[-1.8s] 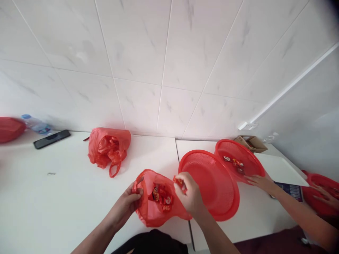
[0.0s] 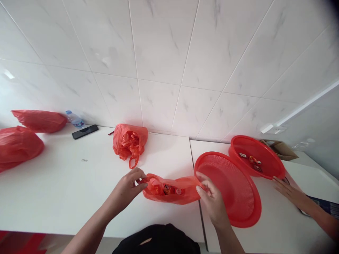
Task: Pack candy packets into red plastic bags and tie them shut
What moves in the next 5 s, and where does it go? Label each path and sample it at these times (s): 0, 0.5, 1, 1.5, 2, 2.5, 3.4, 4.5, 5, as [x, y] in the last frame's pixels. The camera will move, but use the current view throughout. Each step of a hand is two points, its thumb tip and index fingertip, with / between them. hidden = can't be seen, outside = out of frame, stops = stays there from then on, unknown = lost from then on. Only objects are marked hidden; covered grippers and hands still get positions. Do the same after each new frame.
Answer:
red plastic bag: [172, 190] [166, 196] [165, 199] [170, 198] [166, 198] [167, 197] [166, 196] [168, 200] [171, 200]
left hand: [147, 183]/[145, 185] [160, 188]/[152, 190] [168, 186]/[166, 177] [164, 187]/[165, 188] [165, 182]/[164, 185] [163, 187]/[161, 189] [168, 203]/[168, 184] [159, 196]/[163, 196] [163, 212]/[165, 186]
right hand: [198, 186]/[198, 188] [195, 173]/[187, 180] [168, 179]/[169, 191] [172, 176]/[165, 180] [174, 182]/[168, 177] [174, 182]/[174, 172] [165, 201]/[165, 195] [173, 184]/[172, 186] [176, 190]/[174, 192]

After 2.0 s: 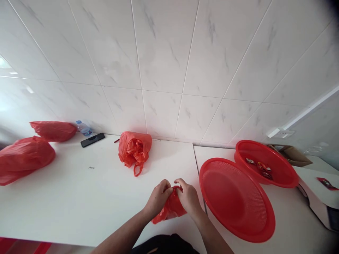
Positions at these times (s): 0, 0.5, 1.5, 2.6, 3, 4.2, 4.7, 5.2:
red plastic bag: [172, 206] [172, 205] [171, 205] [174, 209] [177, 209] [80, 182] stops
left hand: [170, 190]/[169, 192] [168, 195]/[166, 197] [174, 212]/[173, 192] [165, 204]/[168, 205] [168, 222]/[170, 194] [132, 172]/[132, 163] [131, 169]/[130, 160] [143, 200]/[145, 180]
right hand: [178, 189]/[173, 185] [178, 190]/[178, 179] [171, 210]/[171, 204] [178, 191]/[177, 194] [181, 198]/[180, 200] unknown

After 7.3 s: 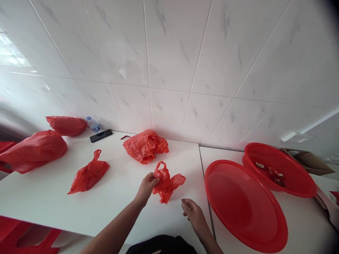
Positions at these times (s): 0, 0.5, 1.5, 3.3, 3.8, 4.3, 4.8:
red plastic bag: [166, 183] [172, 179] [174, 199] hidden hidden [169, 181] [167, 178]
red plastic basket: [246, 205] [246, 205] [246, 205] [273, 221] [292, 187] stops
red plastic basket: [279, 169] [279, 169] [279, 169] [279, 169] [278, 164] [241, 160] [226, 168]
left hand: [161, 177]/[158, 179] [158, 179]/[159, 180] [159, 185]/[152, 187] unknown
right hand: [183, 202]/[181, 201] [183, 189]/[182, 189] [187, 221]/[185, 195] [289, 203]/[289, 197] [247, 158]/[249, 157] [218, 163]/[215, 158] [215, 185]/[208, 177]

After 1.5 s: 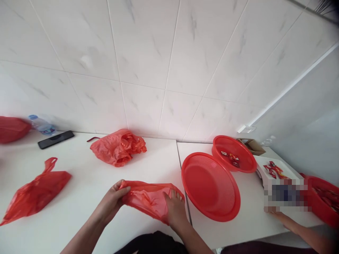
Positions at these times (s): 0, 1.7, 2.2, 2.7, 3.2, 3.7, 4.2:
red plastic bag: [151, 199] hidden hidden [146, 182] [144, 180] [143, 175] [145, 179]
red plastic basket: [210, 187] [231, 197] [242, 169] stops
red plastic basket: [234, 154] [234, 154] [234, 151] [210, 152] [199, 160] [202, 184] [206, 200]
handful of candy packets: [231, 158] [231, 158] [231, 158] [231, 158] [231, 158] [231, 158] [199, 186]
right hand: [165, 217]/[163, 193] [240, 180]/[241, 176] [214, 149]/[216, 149] [191, 157]/[190, 153] [189, 177]/[184, 171] [194, 216]/[187, 200] [200, 190]/[208, 177]

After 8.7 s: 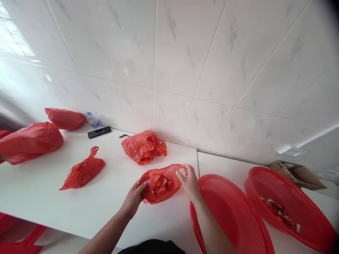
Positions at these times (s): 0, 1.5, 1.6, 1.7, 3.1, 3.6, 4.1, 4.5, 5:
red plastic bag: [162, 183] [175, 185] [176, 183] [182, 182] [166, 210] [164, 209] [168, 216] [170, 211] [169, 210]
handful of candy packets: [161, 186] [176, 187] [177, 185] [177, 183] hidden hidden hidden hidden hidden
right hand: [178, 172]/[181, 165] [193, 201]/[192, 202] [197, 198]/[197, 202] [216, 190]/[214, 197] [169, 188]/[168, 206] [169, 200]/[165, 193] [176, 193]/[171, 191] [185, 192]/[181, 191] [195, 198]/[191, 196]

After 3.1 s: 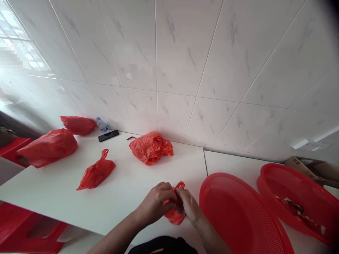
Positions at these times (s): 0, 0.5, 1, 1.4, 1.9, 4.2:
red plastic bag: [175, 207] [173, 207] [178, 213] [179, 209] [179, 208] [108, 167]
left hand: [175, 206]/[176, 206] [170, 190]/[168, 197] [168, 200]/[165, 207] [160, 203]/[159, 202] [160, 196]/[160, 201] [180, 183]/[185, 166]
right hand: [177, 187]/[177, 204] [178, 199]/[173, 192] [184, 192]/[180, 190] [194, 191]/[190, 190] [204, 197]/[199, 195] [196, 192]/[194, 188]

